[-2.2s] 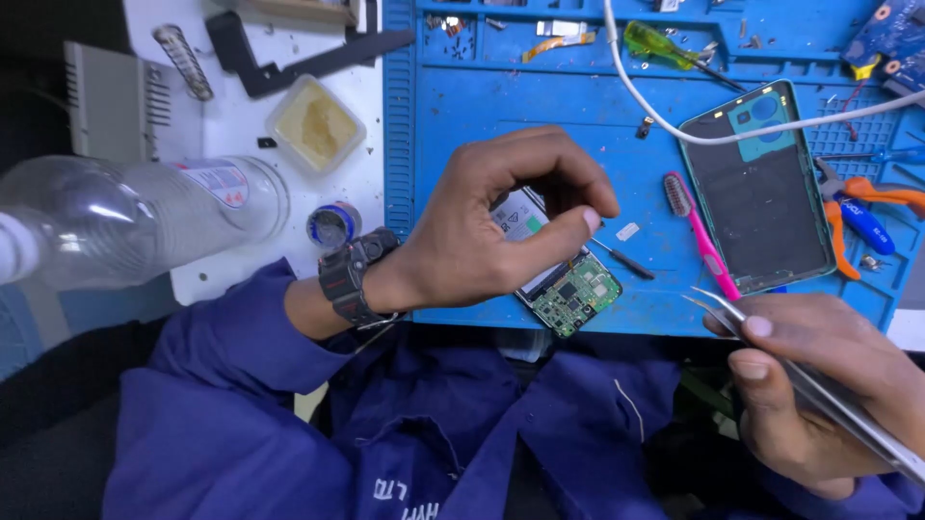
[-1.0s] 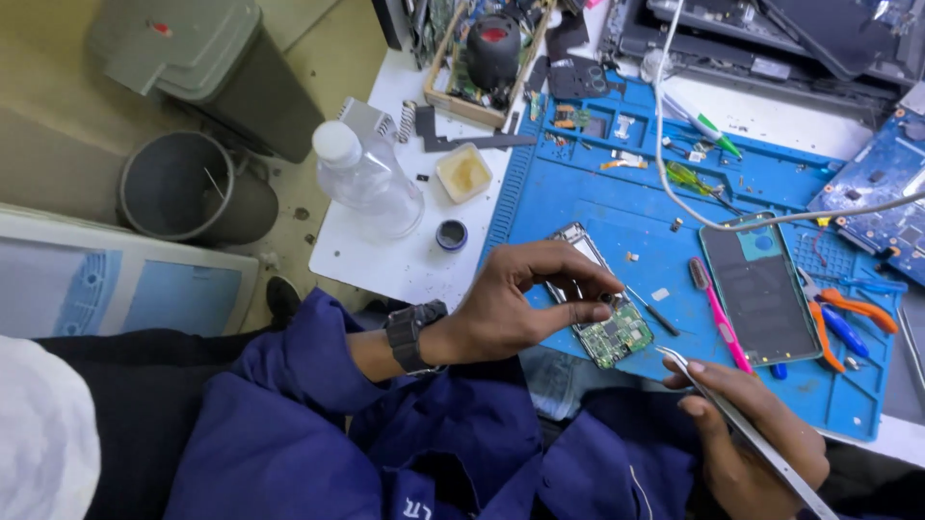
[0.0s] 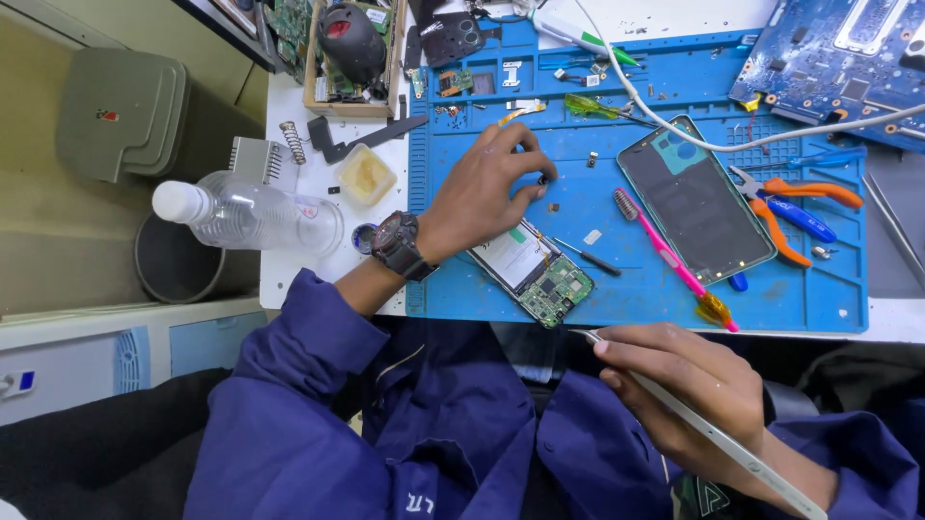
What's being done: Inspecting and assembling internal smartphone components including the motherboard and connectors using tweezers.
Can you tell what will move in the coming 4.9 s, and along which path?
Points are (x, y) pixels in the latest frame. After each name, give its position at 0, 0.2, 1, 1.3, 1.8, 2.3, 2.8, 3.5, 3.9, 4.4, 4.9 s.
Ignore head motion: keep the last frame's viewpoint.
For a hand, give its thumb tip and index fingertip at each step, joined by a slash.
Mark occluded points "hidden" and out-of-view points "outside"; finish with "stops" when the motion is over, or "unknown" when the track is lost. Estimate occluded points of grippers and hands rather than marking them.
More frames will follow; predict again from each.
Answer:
curved metal tweezers: (701, 425) (700, 424) (694, 424) (702, 426) (711, 413) (669, 338) stops
tiny black camera module with connector: (554, 207) (554, 207) hidden hidden hidden hidden (607, 306) (610, 308) (610, 309) hidden hidden
left hand: (546, 190)/(552, 182) (543, 190)/(556, 172) (559, 152)/(579, 164) (545, 195)/(548, 212) (568, 197)/(588, 203) (595, 266)/(608, 254) (574, 256)/(593, 241) (573, 259)/(591, 240) (574, 260)/(590, 245) (574, 265)/(584, 246) (550, 215)/(558, 201)
right hand: (602, 374)/(599, 353) (601, 375)/(599, 351) (608, 378)/(598, 356) (607, 376)/(598, 358) (614, 362)/(603, 339) (601, 306)/(614, 283) (607, 316)/(615, 293) (614, 320)/(621, 298) (612, 324)/(622, 299) (614, 317)/(620, 295) (627, 305)/(624, 288)

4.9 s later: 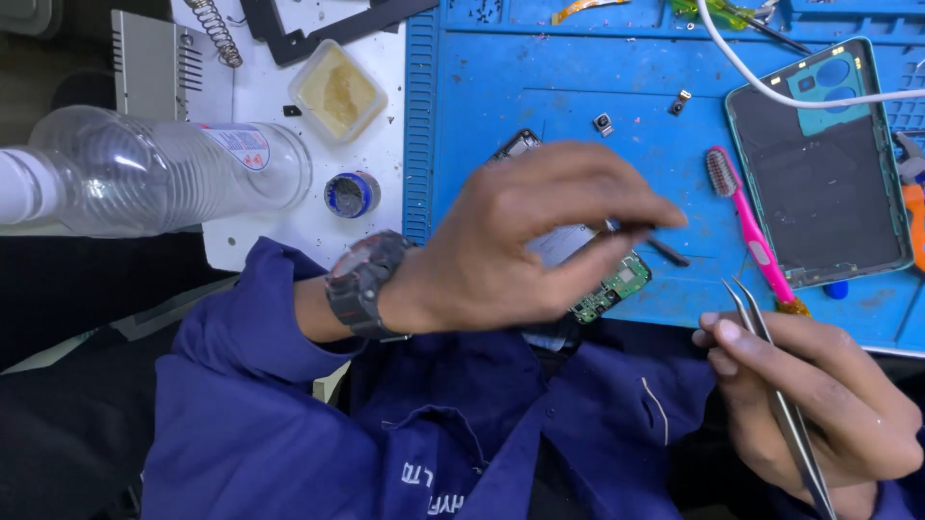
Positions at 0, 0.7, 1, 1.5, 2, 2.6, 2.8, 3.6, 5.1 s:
curved metal tweezers: (782, 404) (777, 393) (783, 344) (726, 236) (725, 257) (726, 247) (723, 252) stops
left hand: (647, 226)/(679, 221) (598, 155)/(624, 169) (578, 133)/(596, 154) (598, 128)/(592, 142) (633, 129)/(622, 134) (619, 98)/(607, 123) (624, 121)/(600, 149) (624, 126)/(603, 151) (623, 126)/(592, 163)
right hand: (716, 343)/(719, 322) (704, 336)/(714, 312) (725, 289)/(731, 249) (659, 188)/(681, 180) (662, 209)/(688, 208) (659, 202)/(675, 194) (653, 204)/(669, 201) (661, 211)/(679, 205) (658, 209)/(673, 208)

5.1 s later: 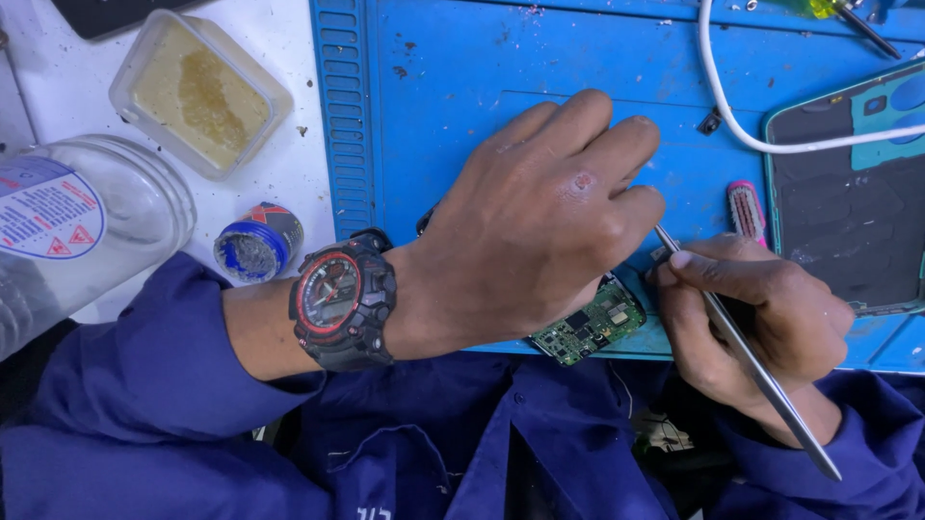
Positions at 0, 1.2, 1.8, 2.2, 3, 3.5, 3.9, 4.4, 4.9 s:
curved metal tweezers: (746, 351) (744, 349) (741, 351) (739, 349) (738, 351) (745, 348) (758, 352) (771, 363) (766, 358)
left hand: (648, 195)/(598, 232) (649, 205)/(619, 211) (604, 183)/(589, 229) (604, 181)/(585, 228) (608, 177)/(589, 224) (607, 173)/(588, 226) (587, 182)/(583, 233) (622, 133)/(642, 134) (621, 139)/(615, 182)
right hand: (668, 273)/(688, 274) (664, 271)/(690, 274) (664, 271)/(688, 278) (661, 270)/(688, 279) (657, 276)/(684, 283) (665, 274)/(690, 280) (683, 275)/(703, 273) (691, 281)/(706, 274) (684, 274)/(702, 264)

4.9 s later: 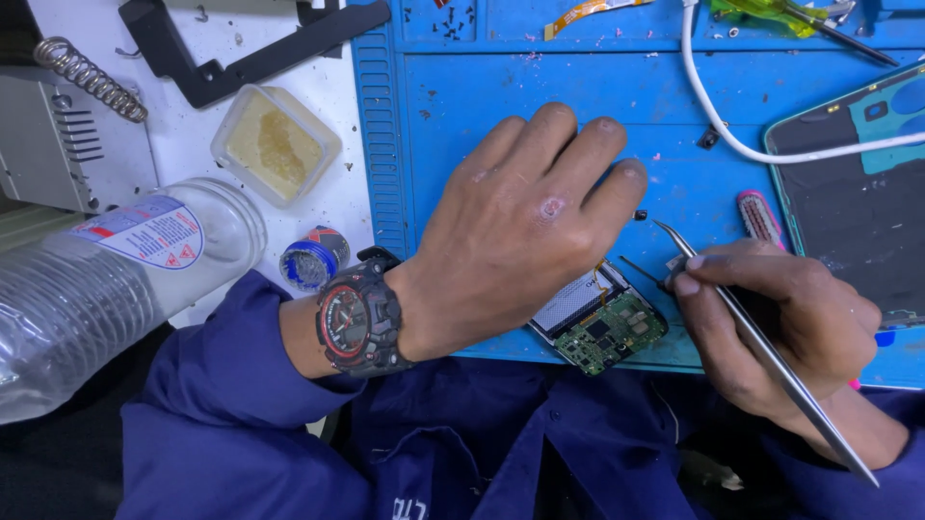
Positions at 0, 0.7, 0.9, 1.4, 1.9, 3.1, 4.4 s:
curved metal tweezers: (770, 355) (723, 321) (719, 324) (707, 326) (719, 340) (721, 334) (710, 317)
left hand: (600, 151)/(597, 188) (616, 158)/(589, 182) (607, 155)/(583, 190) (619, 167)/(589, 193) (619, 170)/(591, 197) (631, 164)/(615, 174) (633, 179)/(628, 167)
right hand: (685, 275)/(703, 266) (656, 260)/(682, 231) (653, 262)/(673, 230) (646, 278)/(664, 242) (658, 282)/(665, 248) (659, 267)/(662, 237) (662, 266)/(664, 238)

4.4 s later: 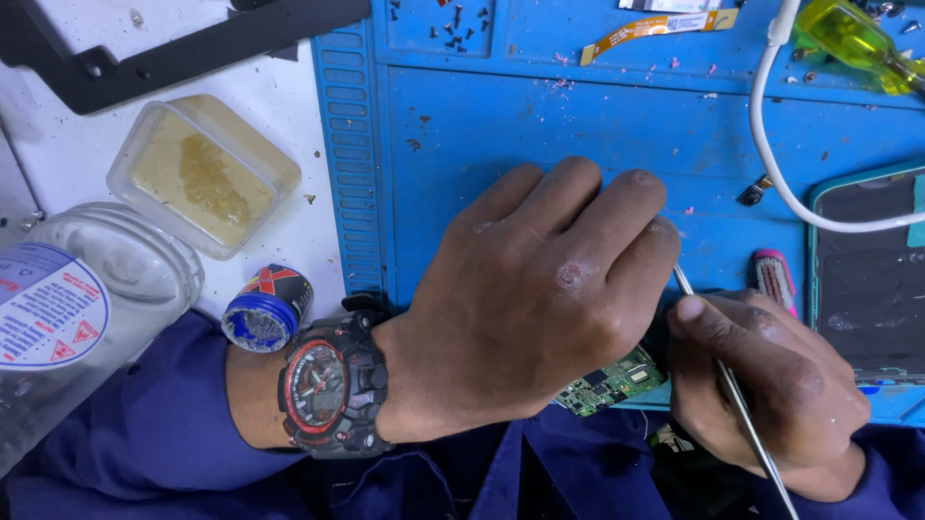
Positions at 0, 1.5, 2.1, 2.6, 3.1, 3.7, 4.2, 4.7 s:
curved metal tweezers: (733, 393) (740, 393) (742, 397) (749, 396) (739, 397) (788, 449) (849, 481) (887, 500)
left hand: (672, 248)/(667, 232) (662, 236)/(641, 241) (666, 238)/(648, 239) (665, 238)/(647, 239) (662, 240)/(641, 239) (648, 239)/(627, 264) (653, 430)/(699, 451) (531, 405)/(651, 441)
right hand: (678, 322)/(687, 298) (685, 332)/(685, 292) (675, 321)/(680, 298) (683, 322)/(681, 299) (671, 318)/(681, 296) (725, 391)/(737, 353) unknown

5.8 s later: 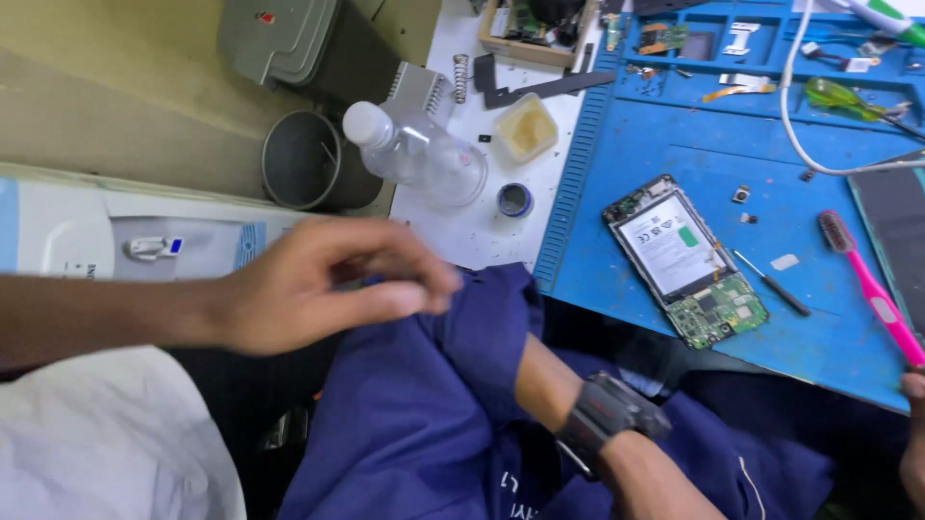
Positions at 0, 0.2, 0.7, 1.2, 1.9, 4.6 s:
curved metal tweezers: hidden hidden (909, 384) (874, 364) (864, 364) (915, 422)
left hand: (412, 301)/(446, 289) (557, 229)/(592, 202) (598, 230)/(633, 174) (590, 263)/(616, 188) (572, 280)/(591, 180) (605, 213)/(620, 187)

